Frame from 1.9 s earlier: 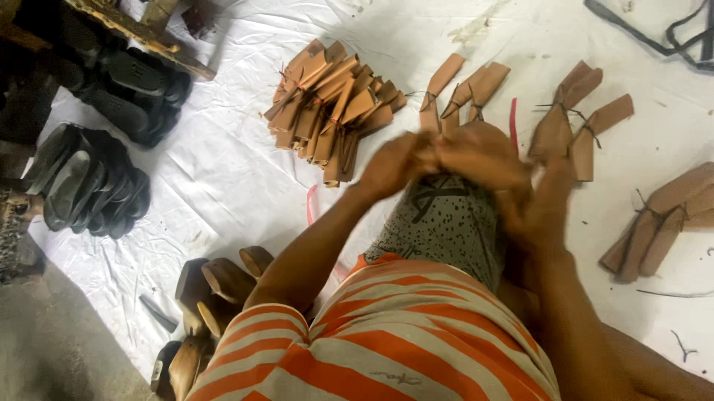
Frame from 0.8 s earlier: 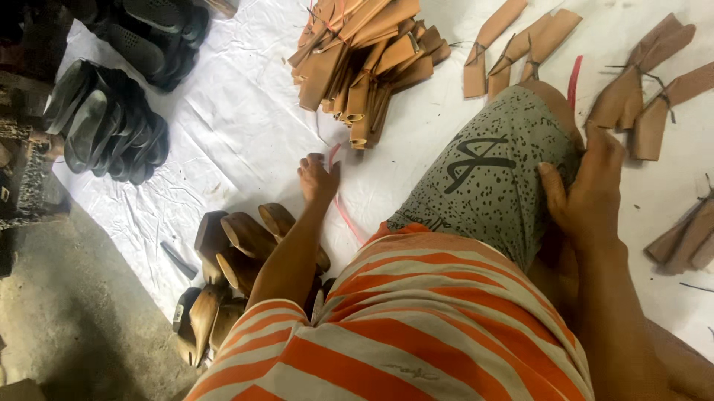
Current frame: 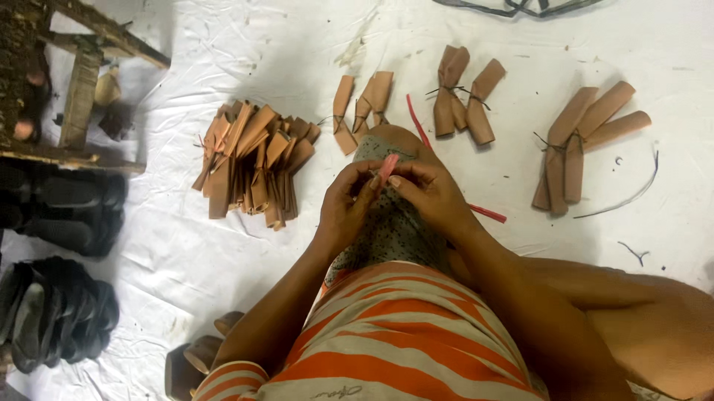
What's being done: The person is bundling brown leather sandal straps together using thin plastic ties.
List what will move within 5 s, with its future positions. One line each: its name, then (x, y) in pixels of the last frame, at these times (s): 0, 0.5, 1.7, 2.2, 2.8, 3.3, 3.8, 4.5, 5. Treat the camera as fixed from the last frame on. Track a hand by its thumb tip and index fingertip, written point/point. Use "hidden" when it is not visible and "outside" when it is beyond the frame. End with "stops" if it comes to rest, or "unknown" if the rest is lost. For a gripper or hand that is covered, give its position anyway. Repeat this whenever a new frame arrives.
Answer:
pink plastic ribbon: (386, 169) (402, 165) (385, 173) (133, 286) (350, 252) stops
thin pink plastic tie: hidden hidden hidden (367, 205) (402, 208) stops
bundle of brown leather straps: hidden hidden hidden hidden hidden outside outside (580, 155) (546, 102)
left hand: (376, 177)/(381, 163) (383, 174)/(386, 159) (370, 169)/(375, 172) outside (311, 243)/(312, 244) (291, 239)/(289, 213) (224, 142)/(200, 143) (447, 103)/(455, 94) (515, 102)/(498, 77)
right hand: (381, 176)/(378, 174) (392, 168)/(392, 177) (401, 175)/(396, 175) (437, 179)/(432, 184) (505, 197)/(502, 203) outside outside (577, 158)/(586, 164) (553, 136)/(542, 122)

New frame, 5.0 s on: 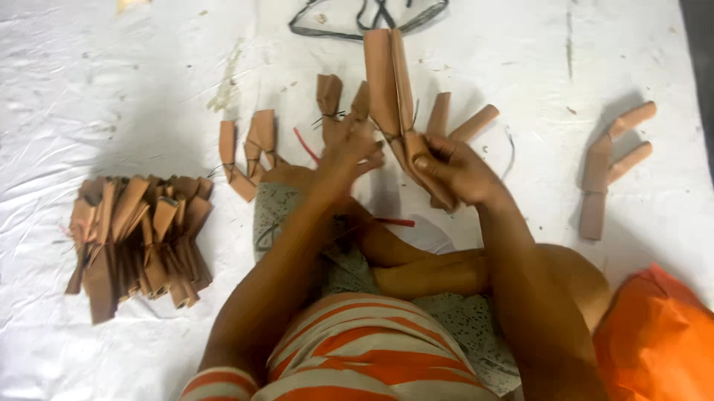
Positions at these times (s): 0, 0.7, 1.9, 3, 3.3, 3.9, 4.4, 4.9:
thin pink plastic tie: (312, 248) (312, 248) (312, 248) (312, 248) (312, 248) (295, 257) hidden hidden
bundle of brown leather straps: (402, 131) (444, 113) (388, 135) (366, 150) (362, 154) (245, 227) (283, 248) (280, 251)
left hand: (375, 139)/(358, 113) (339, 117)/(312, 117) (389, 141)/(382, 122) (355, 166)/(357, 158) (365, 166)/(358, 147) (250, 257)/(220, 223) (289, 266)/(258, 238) (273, 269)/(256, 244)
right hand: (415, 162)/(405, 148) (432, 130)/(439, 120) (393, 154)/(393, 154) (376, 166)/(379, 183) (364, 171)/(355, 169) (318, 249)/(312, 230) (316, 255)/(325, 255) (312, 258)/(321, 258)

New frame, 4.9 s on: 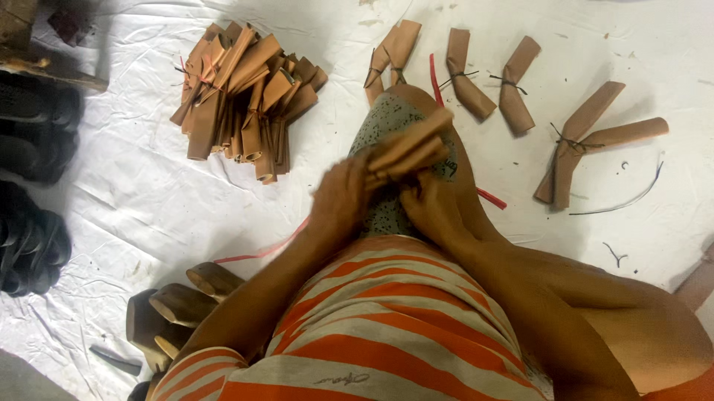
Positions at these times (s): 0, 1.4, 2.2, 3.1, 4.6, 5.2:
thin pink plastic tie: hidden hidden (400, 199) (406, 164) (400, 161) (408, 168)
bundle of brown leather straps: (382, 167) (379, 192) (412, 197) (404, 163) (399, 159) (399, 153)
left hand: (369, 181)/(366, 149) (369, 209)/(375, 183) (395, 206)/(405, 186) (386, 178)/(404, 146) (390, 153)/(390, 150) (404, 166)/(407, 162)
right hand: (407, 188)/(413, 193) (399, 224)/(399, 220) (428, 176)/(417, 178) (404, 166)/(408, 166) (396, 167)/(399, 168) (410, 164)/(408, 161)

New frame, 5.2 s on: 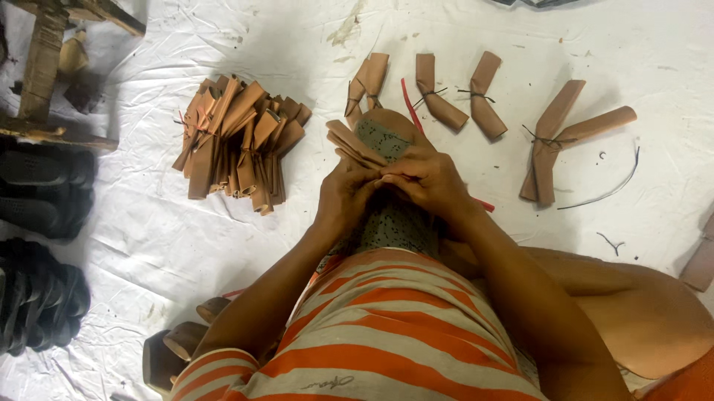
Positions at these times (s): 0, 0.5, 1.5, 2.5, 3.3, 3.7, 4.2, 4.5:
thin pink plastic tie: (379, 176) (380, 159) (378, 176) (381, 177) (358, 191) (364, 187) stops
bundle of brown leather straps: (374, 165) (386, 170) (381, 176) (384, 178) (379, 184) (388, 180) (385, 181) (380, 180)
left hand: (381, 177)/(384, 173) (377, 172)/(376, 174) (377, 177)/(375, 178) (361, 173)/(360, 182) (358, 179)/(345, 187) (360, 188)/(367, 188) (369, 199)/(369, 196) (357, 184)/(358, 184)
right hand: (383, 173)/(381, 171) (408, 147)/(400, 157) (391, 176)/(388, 176) (400, 168)/(408, 176) (373, 216)/(368, 218) (364, 194)/(362, 199) (372, 182)/(373, 193) (376, 183)/(369, 177)

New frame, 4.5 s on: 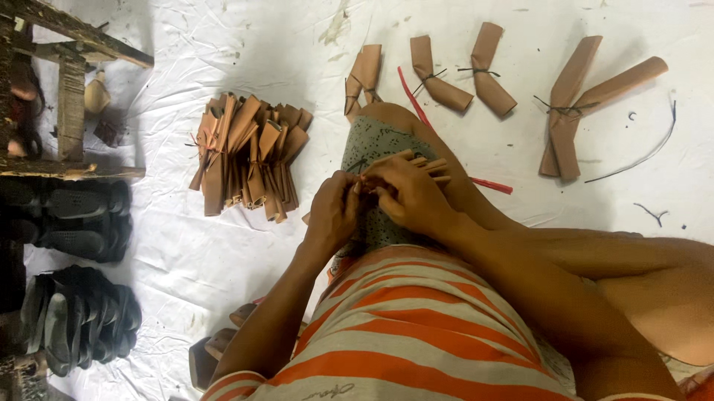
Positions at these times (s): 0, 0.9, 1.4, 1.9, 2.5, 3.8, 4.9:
pink plastic ribbon: (243, 295) (243, 295) (243, 295) (243, 295) (243, 295) (243, 295) (313, 218)
bundle of brown leather straps: (379, 178) (371, 185) (370, 184) (371, 183) (361, 177) (240, 150) (251, 166)
left hand: (357, 185)/(359, 184) (361, 190)/(359, 190) (365, 191)/(366, 186) (363, 191)/(365, 192) (348, 188)/(349, 190) (268, 164)/(249, 156) (331, 213)/(327, 209)
right hand: (373, 183)/(366, 178) (362, 187)/(359, 185) (363, 187)/(366, 189) (367, 184)/(367, 186) (380, 174)/(386, 175) (372, 211)/(354, 187) (378, 208)/(365, 179)

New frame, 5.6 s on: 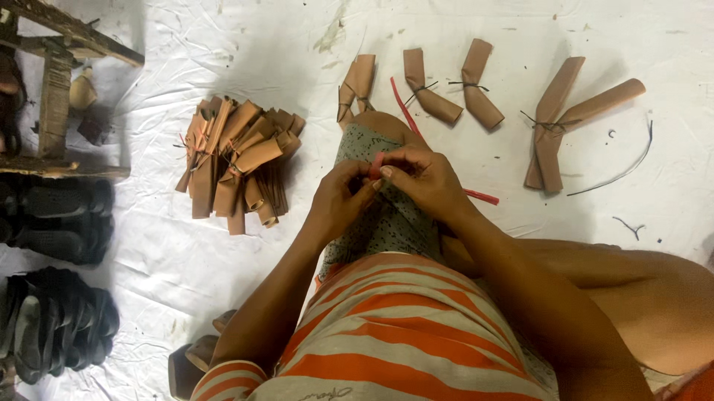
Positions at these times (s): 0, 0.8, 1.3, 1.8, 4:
pink plastic ribbon: (377, 166) (392, 158) (391, 162) (392, 160) (341, 223)
left hand: (379, 180)/(374, 176) (382, 165)/(385, 161) (384, 166)/(384, 163) (390, 161)/(388, 148) (268, 169)/(261, 166)
right hand: (381, 167)/(378, 159) (393, 161)/(394, 160) (394, 161)/(394, 162) (393, 157)/(392, 157) outside

